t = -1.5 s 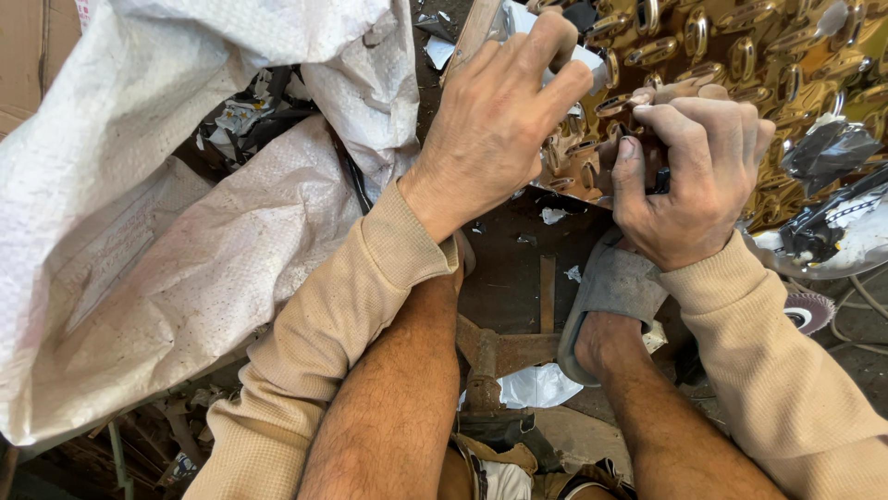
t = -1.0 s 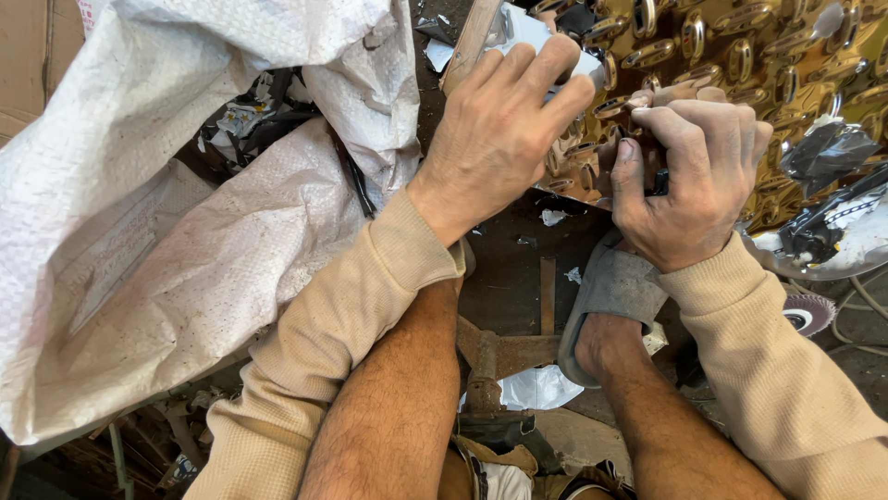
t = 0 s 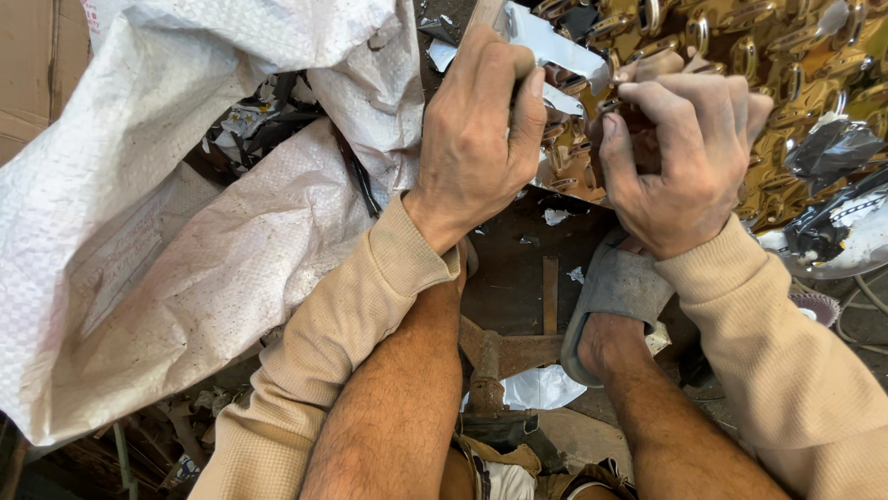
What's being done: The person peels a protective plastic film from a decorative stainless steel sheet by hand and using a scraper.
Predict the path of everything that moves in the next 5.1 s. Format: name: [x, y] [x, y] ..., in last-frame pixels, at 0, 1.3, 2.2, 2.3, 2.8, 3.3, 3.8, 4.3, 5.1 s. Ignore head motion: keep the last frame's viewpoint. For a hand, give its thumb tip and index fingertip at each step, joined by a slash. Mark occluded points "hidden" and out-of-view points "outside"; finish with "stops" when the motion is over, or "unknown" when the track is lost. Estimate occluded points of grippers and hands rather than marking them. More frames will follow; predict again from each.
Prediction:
torn strip of white protective film: [555, 46] [569, 59] [563, 54] [539, 40] [553, 30] [516, 66] stops
left hand: [535, 72]/[527, 86] [551, 111]/[581, 97] [546, 101]/[576, 91] [566, 92]/[572, 91] [511, 85]/[551, 103] [464, 59]/[473, 70] [364, 129]/[315, 96] [489, 90]/[497, 87] [425, 107]/[384, 87]
right hand: [616, 109]/[632, 93] [632, 118]/[635, 114] [632, 107]/[632, 106] [609, 99]/[611, 104] [620, 101]/[631, 104] [595, 140]/[626, 109] [598, 136]/[613, 119] [610, 128]/[620, 119] [546, 70]/[560, 58]

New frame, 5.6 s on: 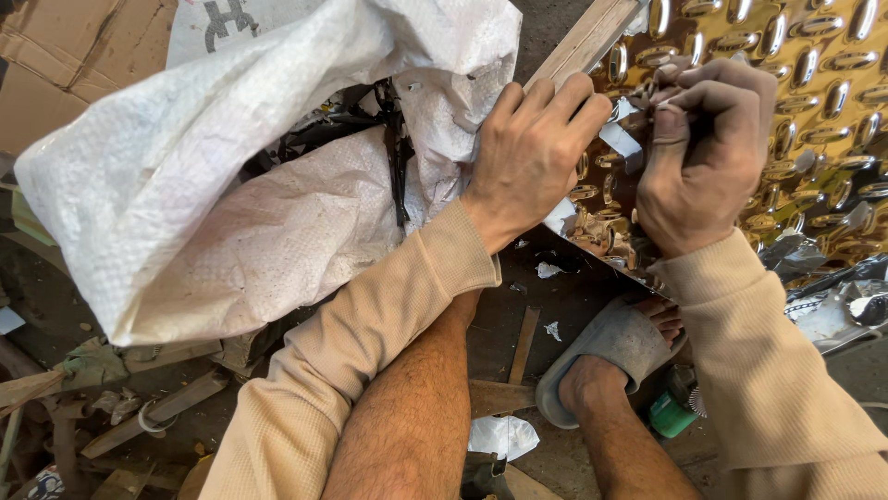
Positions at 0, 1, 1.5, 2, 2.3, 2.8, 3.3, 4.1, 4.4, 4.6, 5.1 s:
left hand: [568, 104]/[595, 107] [570, 105]/[605, 100] [687, 104]/[690, 97] [349, 163]/[371, 127] [393, 156]/[363, 85] [392, 160]/[374, 140] [562, 109]/[592, 74] [553, 126]/[560, 114] [549, 114]/[546, 132] [558, 122]/[547, 134] [546, 113]/[545, 131]
right hand: [677, 95]/[684, 103] [637, 137]/[650, 121] [616, 108]/[658, 109] [649, 149]/[666, 130] [615, 123]/[636, 101] [599, 66]/[607, 69] [647, 52]/[651, 56] [593, 100]/[595, 92] stops

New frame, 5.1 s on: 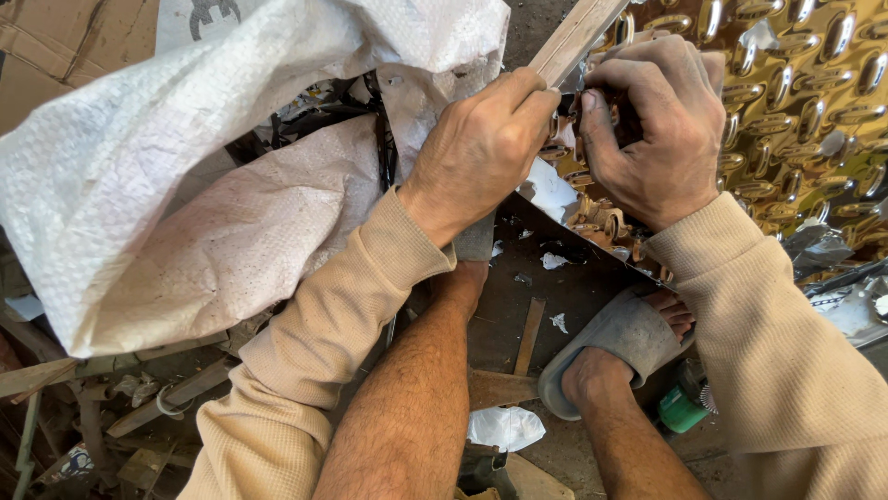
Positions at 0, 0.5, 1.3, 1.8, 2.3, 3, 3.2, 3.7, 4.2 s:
patch of white and black protective film: [549, 189] [549, 189] [549, 189] [549, 189] [549, 189] [549, 189] [549, 189] [582, 200] [540, 182]
left hand: [541, 99]/[540, 119] [527, 112]/[540, 120] [508, 112]/[547, 97] [532, 109]/[549, 109] [555, 90]/[563, 97] [433, 160]/[408, 171] [528, 201]/[547, 181] [568, 182]/[587, 191] [527, 203]/[561, 208]
right hand: [592, 84]/[595, 81] [591, 88]/[593, 80] [586, 93]/[594, 82] [585, 92]/[591, 82] [587, 94]/[592, 84] [656, 172]/[670, 159] [715, 225]/[752, 197] [721, 223]/[742, 201] [723, 224]/[740, 196]

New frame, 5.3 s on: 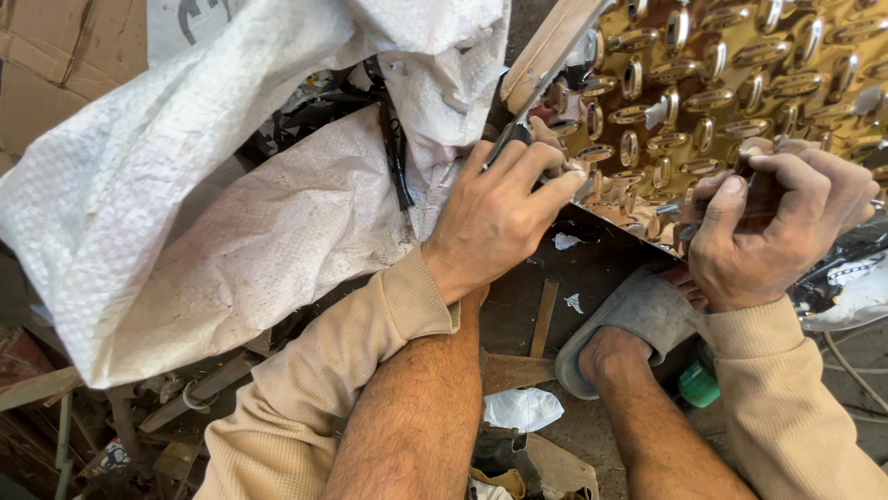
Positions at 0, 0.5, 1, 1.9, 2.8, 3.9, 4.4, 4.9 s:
patch of white and black protective film: [511, 139] [534, 135] hidden hidden hidden hidden hidden hidden
left hand: [566, 179]/[574, 176] [565, 178]/[568, 175] [368, 175]/[369, 133] [566, 172]/[564, 181] [570, 190]/[576, 192] [500, 185]/[522, 168] [506, 181]/[526, 171] [534, 185]/[513, 183]
right hand: [747, 178]/[764, 160] [744, 183]/[768, 162] [749, 182]/[765, 166] [744, 182]/[764, 164] [741, 182]/[764, 164] [571, 188]/[575, 182] [600, 196]/[594, 192] [573, 257]/[548, 238]

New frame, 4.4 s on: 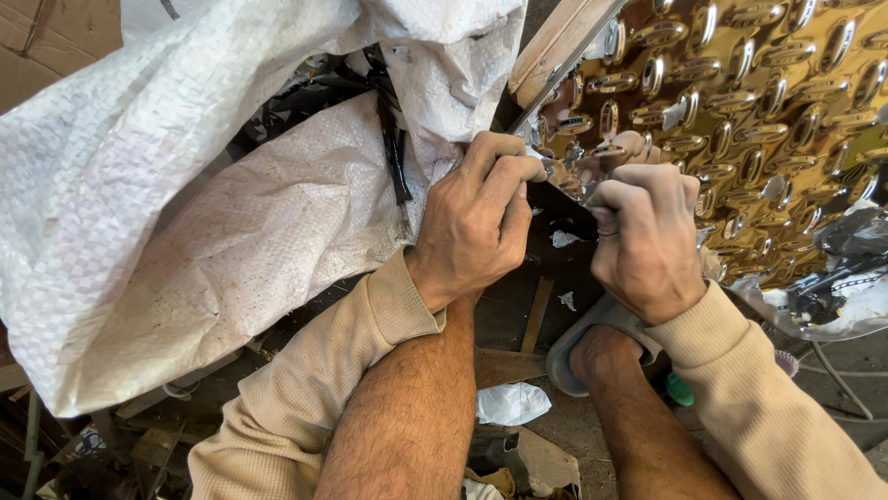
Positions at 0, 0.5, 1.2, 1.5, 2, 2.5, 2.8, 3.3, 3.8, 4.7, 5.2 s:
left hand: [514, 180]/[536, 170] [546, 186]/[523, 183] [543, 174]/[548, 158] [539, 172]/[544, 169] [530, 167]/[537, 160] [510, 166]/[537, 161] [515, 157]/[535, 151] [508, 161]/[544, 146] [519, 146]/[541, 151] [535, 169]/[532, 145] [500, 144]/[490, 170]
right hand: [608, 197]/[603, 193] [577, 258]/[552, 238] [588, 190]/[599, 190] [604, 185]/[611, 179] [592, 182]/[597, 194] [649, 186]/[662, 189] [651, 189]/[662, 184] [645, 185]/[659, 180] [640, 182]/[656, 183] [638, 176]/[654, 178] [636, 174]/[655, 177]

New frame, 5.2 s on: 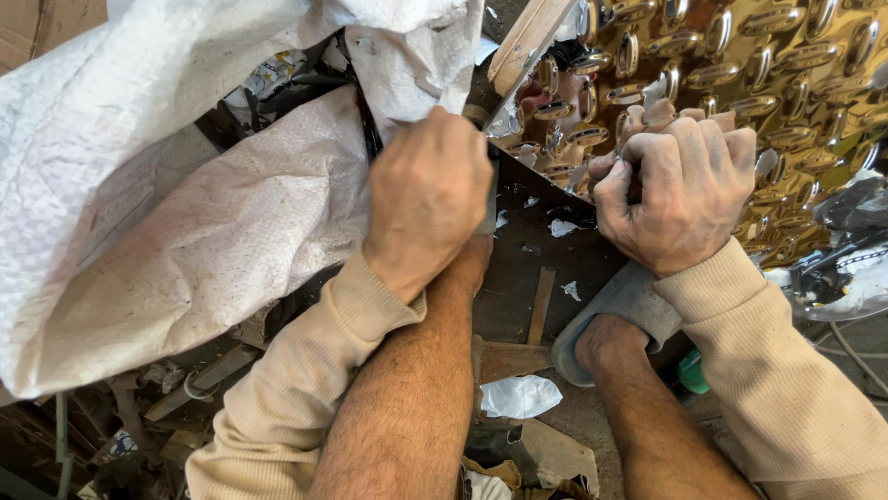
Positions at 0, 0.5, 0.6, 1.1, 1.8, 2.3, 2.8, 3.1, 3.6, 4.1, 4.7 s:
left hand: [476, 134]/[469, 161] [502, 146]/[492, 135] [492, 138]/[492, 137] [471, 135]/[478, 152] [406, 127]/[404, 73] [490, 128]/[510, 106] [504, 99]/[512, 109] [507, 106]/[533, 92] [483, 119]/[504, 108] [507, 103]/[522, 95] [479, 108]/[503, 93]
right hand: [621, 158]/[640, 160] [625, 159]/[639, 157] [621, 160]/[639, 160] [628, 157]/[633, 164] [655, 160]/[647, 189] [637, 165]/[642, 165] [627, 160]/[638, 163] stops

